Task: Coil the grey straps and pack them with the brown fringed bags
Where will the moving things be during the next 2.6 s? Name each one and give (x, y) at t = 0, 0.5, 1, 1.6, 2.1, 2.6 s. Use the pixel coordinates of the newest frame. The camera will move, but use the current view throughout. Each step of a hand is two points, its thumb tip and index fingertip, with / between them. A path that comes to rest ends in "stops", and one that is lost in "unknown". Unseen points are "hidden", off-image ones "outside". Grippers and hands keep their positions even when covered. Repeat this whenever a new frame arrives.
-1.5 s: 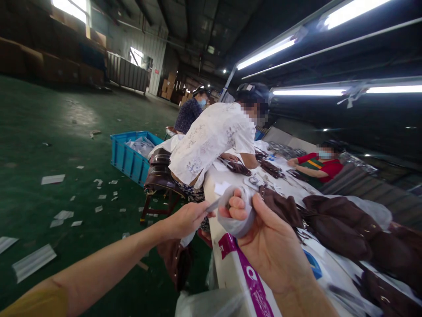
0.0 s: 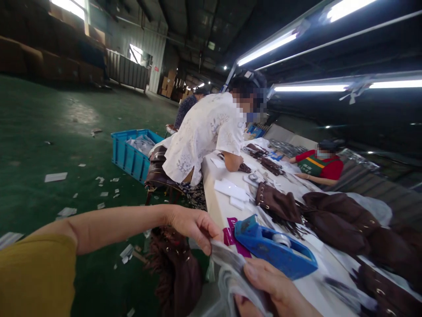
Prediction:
grey strap: (231, 275) (366, 275) hidden hidden hidden outside
brown fringed bag: (175, 273) (193, 284) outside outside hidden hidden
left hand: (214, 260)/(214, 257) (321, 256)/(314, 244) unknown
right hand: (243, 262)/(236, 295) outside/(408, 309) unknown

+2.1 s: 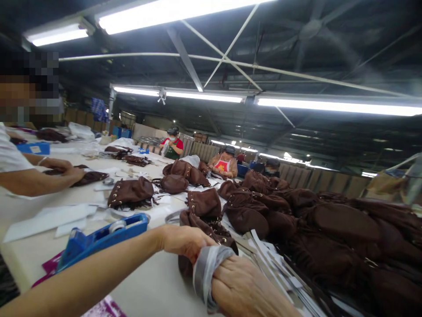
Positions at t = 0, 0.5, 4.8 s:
grey strap: (210, 273) outside outside
left hand: (215, 255)/(222, 266) outside/(218, 309) outside
right hand: (205, 293)/(198, 293) outside (254, 245)/(254, 243)

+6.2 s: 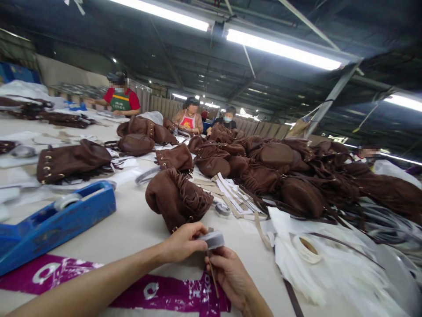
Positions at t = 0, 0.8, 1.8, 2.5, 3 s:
beige and white paper strip: (212, 267) (211, 259) (205, 246) (207, 243) (207, 240)
left hand: (204, 247)/(206, 241) (203, 249)/(205, 245) (205, 250)/(202, 250) (206, 249)/(200, 252) (206, 244)/(202, 248)
right hand: (206, 257)/(204, 247) (205, 242)/(214, 238) (208, 242)/(208, 243) (209, 239)/(206, 238) (209, 233)/(207, 236)

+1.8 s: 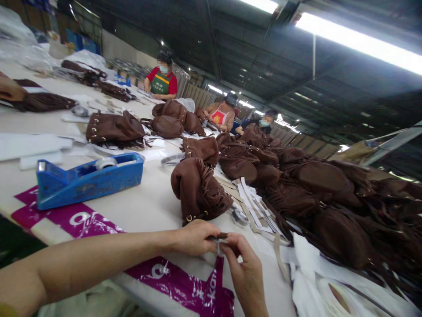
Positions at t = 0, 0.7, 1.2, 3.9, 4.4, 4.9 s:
grey strap: (221, 239) (221, 241) (221, 239) hidden hidden (242, 236)
beige and white paper strip: (220, 247) (222, 245) (222, 242) hidden hidden (239, 238)
right hand: (224, 245)/(223, 245) (225, 242)/(221, 240) (226, 236)/(223, 238) outside outside unknown

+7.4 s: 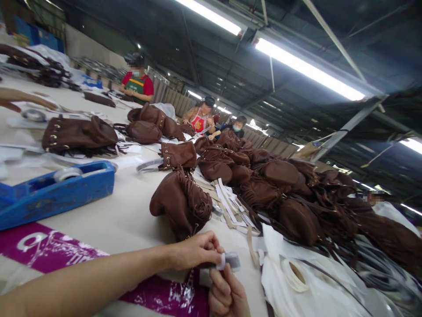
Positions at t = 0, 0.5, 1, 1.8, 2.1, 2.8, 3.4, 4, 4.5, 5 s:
grey strap: (226, 262) (215, 243) (109, 268) (86, 264) stops
brown fringed bag: (181, 204) (181, 204) (181, 204) (169, 196) (172, 196) (175, 194) (175, 206) (182, 201) (183, 203) (186, 201)
beige and white paper strip: (221, 261) (206, 245) (112, 265) (113, 219) (113, 208) stops
left hand: (224, 265)/(219, 253) (207, 263)/(208, 241) (158, 231)/(168, 239) (171, 209)/(188, 204) (163, 196)/(162, 200) (161, 230)/(166, 230) (176, 222)/(173, 227) (168, 220)/(165, 225) (167, 228)/(170, 231) (169, 205)/(169, 223)

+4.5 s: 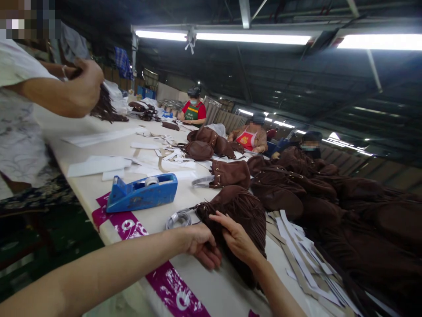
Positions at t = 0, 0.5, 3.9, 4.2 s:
brown fringed bag: (236, 227) (240, 226) (227, 227) (230, 223)
left hand: (217, 250)/(220, 255) (220, 224)/(220, 245) (219, 241)/(219, 242) (220, 238)/(222, 242)
right hand: (227, 232)/(208, 218) (226, 250)/(219, 209) unknown

